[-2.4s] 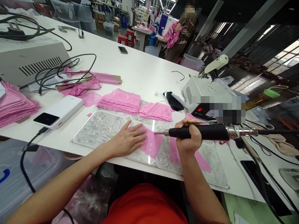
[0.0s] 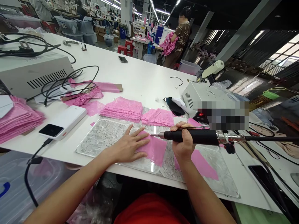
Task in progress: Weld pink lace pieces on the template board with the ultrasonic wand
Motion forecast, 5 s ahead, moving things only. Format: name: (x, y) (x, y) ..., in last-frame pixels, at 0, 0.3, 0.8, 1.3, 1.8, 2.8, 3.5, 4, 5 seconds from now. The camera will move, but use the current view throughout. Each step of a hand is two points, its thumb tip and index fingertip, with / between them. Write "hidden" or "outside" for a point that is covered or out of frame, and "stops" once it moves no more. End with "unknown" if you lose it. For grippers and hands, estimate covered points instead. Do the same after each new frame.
black ultrasonic welding wand: (194, 136) (193, 136) (183, 128) (175, 127) (170, 129) (166, 127) (159, 128) (176, 126) (237, 142)
left hand: (147, 155)/(151, 140) (136, 155)/(140, 141) (125, 159)/(131, 145) (126, 160)/(131, 145) (125, 157)/(129, 145) (122, 155)/(127, 147) (122, 155)/(126, 148) (121, 154)/(127, 146) (181, 173)/(184, 164)
right hand: (183, 130)/(183, 128) (182, 130)/(182, 128) (171, 122)/(171, 120) (164, 122)/(164, 121) (160, 124)/(160, 121) (154, 123)/(155, 121) (147, 124)/(148, 122) (166, 120)/(165, 117) (224, 136)/(221, 134)

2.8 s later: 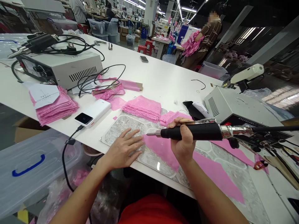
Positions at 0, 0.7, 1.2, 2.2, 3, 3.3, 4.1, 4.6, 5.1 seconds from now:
black ultrasonic welding wand: (194, 132) (186, 131) (207, 132) (283, 165) (298, 168) outside outside outside outside
left hand: (141, 151)/(146, 144) (141, 151)/(145, 145) (140, 150)/(146, 144) (201, 183)/(205, 175) (203, 182)/(209, 175) (205, 168)/(208, 160) (206, 166)/(204, 157) stops
right hand: (181, 126)/(182, 123) (173, 126)/(174, 123) (196, 124)/(194, 121) (265, 153)/(260, 150) (283, 155)/(277, 153) outside outside outside outside

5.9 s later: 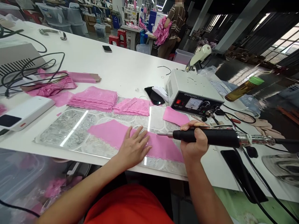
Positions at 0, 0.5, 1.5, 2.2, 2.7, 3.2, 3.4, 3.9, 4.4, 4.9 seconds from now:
black ultrasonic welding wand: (207, 137) (202, 134) (191, 134) (194, 138) (201, 137) (260, 172) (263, 175) (265, 176) (263, 174) (254, 167)
left hand: (150, 145)/(150, 138) (150, 145)/(150, 138) (142, 164)/(146, 154) (142, 166)/(146, 157) (141, 164)/(148, 156) (140, 162)/(149, 155) stops
right hand: (197, 130)/(195, 127) (189, 128)/(188, 127) (178, 128)/(178, 126) (182, 136)/(179, 132) (191, 133)/(188, 130) (248, 162)/(242, 156) (252, 165)/(245, 159) (253, 166)/(245, 160) (250, 165)/(244, 159) (238, 158)/(235, 152)

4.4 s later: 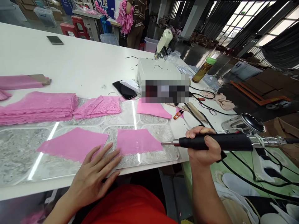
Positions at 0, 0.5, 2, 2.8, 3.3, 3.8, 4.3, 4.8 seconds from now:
black ultrasonic welding wand: (218, 142) (210, 139) (195, 129) (181, 139) (175, 143) stops
pointed pink fabric panel: (75, 143) (75, 143) (75, 143) (75, 143) (75, 143) (75, 143) (71, 158) (58, 152)
tapered pink fabric panel: (138, 141) (138, 141) (138, 141) (133, 138) (91, 143) (80, 146) (70, 154) (56, 151)
left hand: (114, 168)/(123, 156) (113, 168)/(123, 157) (113, 169)/(122, 157) (157, 145)/(157, 146) (64, 134)/(67, 134) (49, 145)/(56, 142) (36, 153)/(49, 146) (29, 145)/(35, 148)
right hand: (206, 139)/(202, 135) (197, 135)/(194, 130) (184, 126)/(183, 123) unknown

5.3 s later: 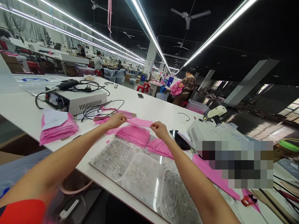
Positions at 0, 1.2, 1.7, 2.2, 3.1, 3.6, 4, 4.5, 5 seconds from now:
pointed pink fabric panel: (138, 123) (137, 132) stops
tapered pink fabric panel: (140, 122) (139, 131) stops
pink lace piece: hidden (165, 145) (165, 145) (156, 144) (159, 141) (162, 143) (159, 140) (165, 137) (168, 137)
left hand: (128, 121)/(126, 122) (159, 144)/(157, 142) (155, 138)/(153, 138) unknown
right hand: (152, 127)/(151, 128) (170, 151)/(168, 148) (169, 147)/(166, 146) (158, 140)/(156, 141) (164, 143)/(162, 141) (178, 148)/(173, 145) (167, 147)/(166, 142) (179, 139)/(177, 140) (181, 138)/(179, 137)

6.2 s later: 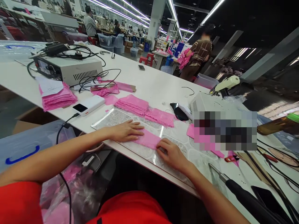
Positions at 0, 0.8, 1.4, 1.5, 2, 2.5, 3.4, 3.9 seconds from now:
pink lace piece: (160, 116) (160, 116) (160, 116) (160, 116) (162, 110) (180, 116) (195, 154) (196, 157)
left hand: (138, 140)/(145, 136) (137, 136)/(143, 130) (154, 111)/(154, 109) (153, 110)/(154, 109) (161, 109)/(162, 110) (173, 121)/(169, 119) (174, 155)/(178, 156) (172, 154)/(174, 155)
right hand: (159, 150)/(156, 149) (159, 145)/(156, 146) (163, 121)/(161, 122) (163, 121)/(162, 122) (161, 111)/(159, 111) (182, 107)/(177, 111) (207, 161)/(204, 159) (209, 171)/(207, 171)

